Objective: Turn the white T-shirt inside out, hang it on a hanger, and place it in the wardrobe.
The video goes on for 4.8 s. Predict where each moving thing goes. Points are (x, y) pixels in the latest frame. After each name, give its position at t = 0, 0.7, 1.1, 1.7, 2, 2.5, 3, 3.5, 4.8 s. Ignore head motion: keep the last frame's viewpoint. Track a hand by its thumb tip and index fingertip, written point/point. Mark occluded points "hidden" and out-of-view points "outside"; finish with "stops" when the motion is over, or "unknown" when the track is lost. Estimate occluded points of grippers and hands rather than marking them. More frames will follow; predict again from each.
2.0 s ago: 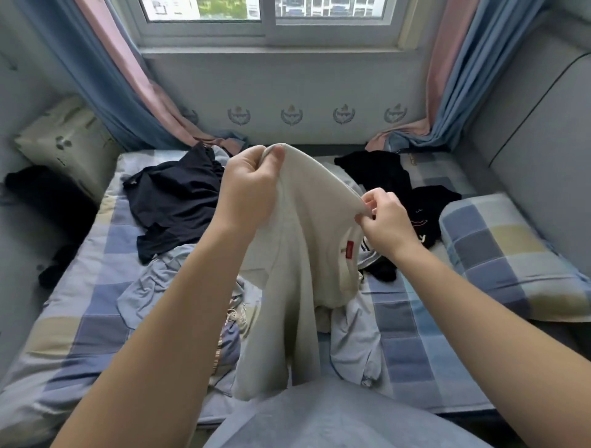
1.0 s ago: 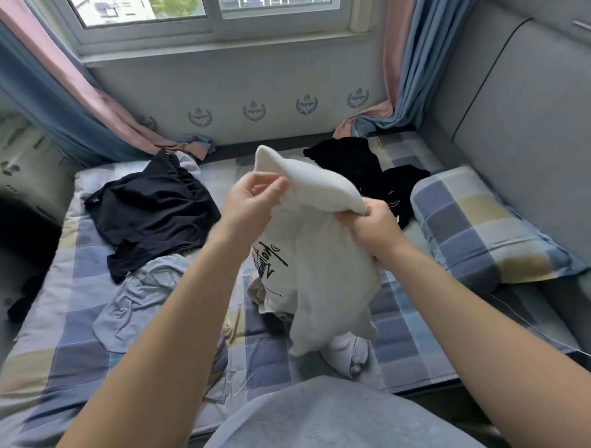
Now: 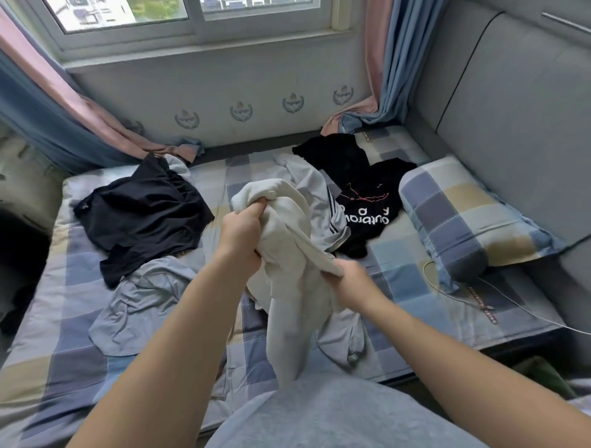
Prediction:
white long-sleeved shirt with red label: (288, 268) (331, 253) (326, 257) (291, 274) (280, 259) (329, 257) (296, 276) (325, 296) (290, 265)
left hand: (262, 198)/(268, 202) (332, 251)/(316, 230) (270, 232)/(275, 238) (273, 188)/(288, 192) (248, 168)/(265, 172) (346, 279)/(335, 263) (266, 216)/(276, 219) (316, 265)/(298, 242) (261, 229)/(273, 225)
right hand: (323, 273)/(327, 282) (313, 169)/(311, 175) (338, 142)/(328, 149) (299, 245)/(297, 231) (307, 261)/(308, 268) (326, 188)/(319, 198) (298, 293)/(310, 256) (319, 218)/(324, 232) (342, 234)/(355, 197)

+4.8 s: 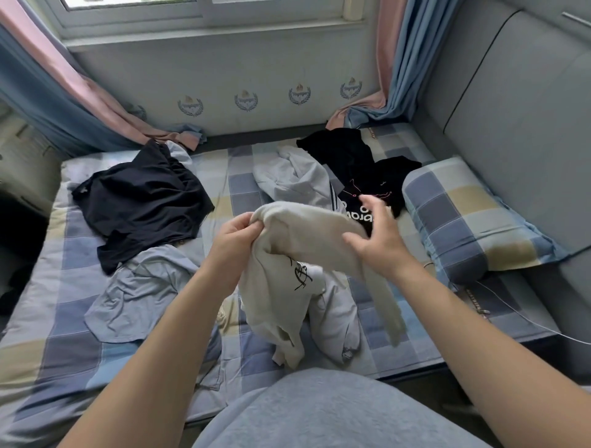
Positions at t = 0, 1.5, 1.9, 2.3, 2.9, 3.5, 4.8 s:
white long-sleeved shirt with red label: (291, 263) (288, 294) (302, 300) (339, 310) (324, 322) (306, 333) outside
left hand: (263, 225)/(276, 221) (268, 235)/(284, 233) (270, 227)/(249, 220) (324, 260)/(319, 202) (270, 273)/(277, 275) (229, 303)/(238, 301) outside
right hand: (345, 234)/(360, 197) (321, 277)/(316, 284) (334, 239)/(333, 255) (321, 243)/(319, 254) (371, 274)/(359, 275) (364, 300)/(367, 308) outside

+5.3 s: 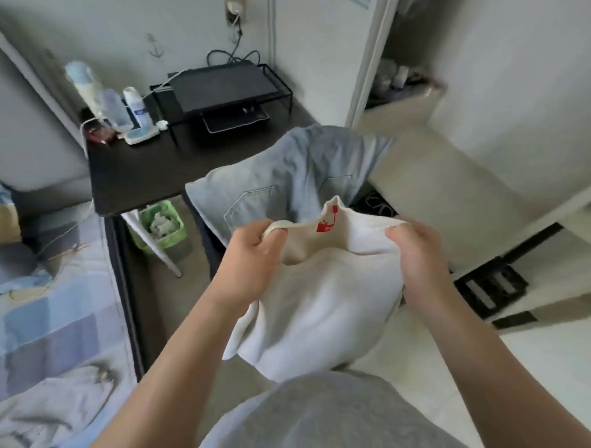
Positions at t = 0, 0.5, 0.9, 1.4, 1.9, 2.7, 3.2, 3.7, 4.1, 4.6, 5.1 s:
white long-sleeved shirt with red label: (323, 296) (460, 143) (503, 27) outside outside outside outside outside outside hidden hidden
left hand: (276, 233)/(267, 248) (441, 65)/(426, 90) outside outside unknown
right hand: (387, 234)/(394, 247) (533, 90)/(531, 109) outside outside unknown

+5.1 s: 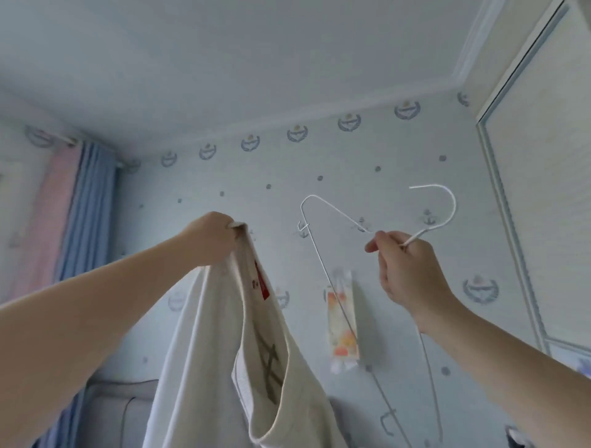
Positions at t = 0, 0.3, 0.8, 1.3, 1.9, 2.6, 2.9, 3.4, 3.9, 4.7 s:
white long-sleeved shirt with red label: (235, 365) outside outside outside hidden hidden hidden hidden hidden hidden
white wire hanger: (374, 286) (207, 422) outside outside outside hidden outside outside outside hidden
left hand: (227, 227)/(227, 238) (133, 318)/(141, 326) outside outside outside outside outside unknown
right hand: (381, 235)/(369, 252) (238, 363)/(220, 389) outside outside outside outside outside outside unknown

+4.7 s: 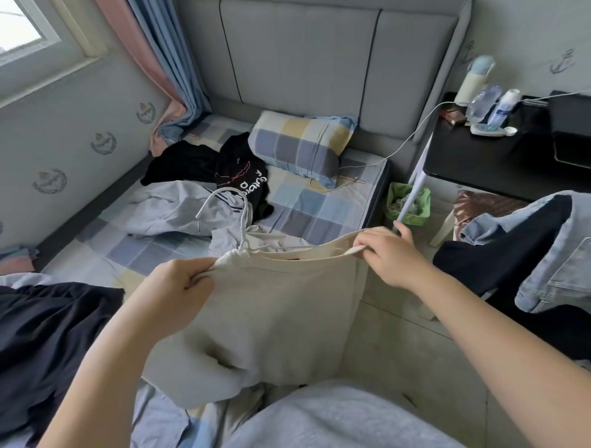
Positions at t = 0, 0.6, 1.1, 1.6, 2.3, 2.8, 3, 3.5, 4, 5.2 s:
white long-sleeved shirt with red label: (272, 319) (283, 310) (316, 304) (322, 302) (315, 316) (317, 317) (318, 319) (301, 299) (285, 295) (296, 308)
white wire hanger: (249, 259) (306, 263) (338, 239) (363, 232) (357, 243) (352, 250) (349, 247) (308, 209) (267, 202) (298, 211)
left hand: (201, 280)/(233, 268) (244, 265)/(259, 253) (188, 234)/(200, 233) (227, 260)/(230, 240) (212, 236)/(223, 232) (245, 246)/(252, 251) (253, 242)/(264, 238) (201, 233)/(210, 231) (171, 239)/(176, 238) (213, 237)/(215, 232)
right hand: (362, 245)/(357, 255) (313, 259)/(331, 256) (341, 222)/(338, 249) (366, 210)/(363, 237) (359, 228)/(355, 251) (348, 234)/(344, 254) (342, 229)/(343, 252) (399, 271)/(388, 239) (401, 228)/(398, 235) (370, 224)/(372, 227)

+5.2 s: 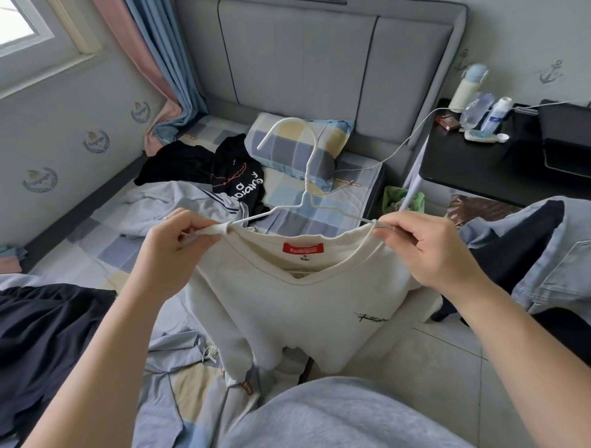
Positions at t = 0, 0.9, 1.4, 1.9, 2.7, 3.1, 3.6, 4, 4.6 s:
white long-sleeved shirt with red label: (300, 309) (509, 372) outside outside outside hidden hidden hidden hidden
white wire hanger: (303, 212) outside outside hidden hidden hidden hidden hidden hidden
left hand: (215, 237)/(219, 232) (462, 257)/(467, 260) outside outside outside unknown
right hand: (375, 226)/(376, 229) outside outside unknown

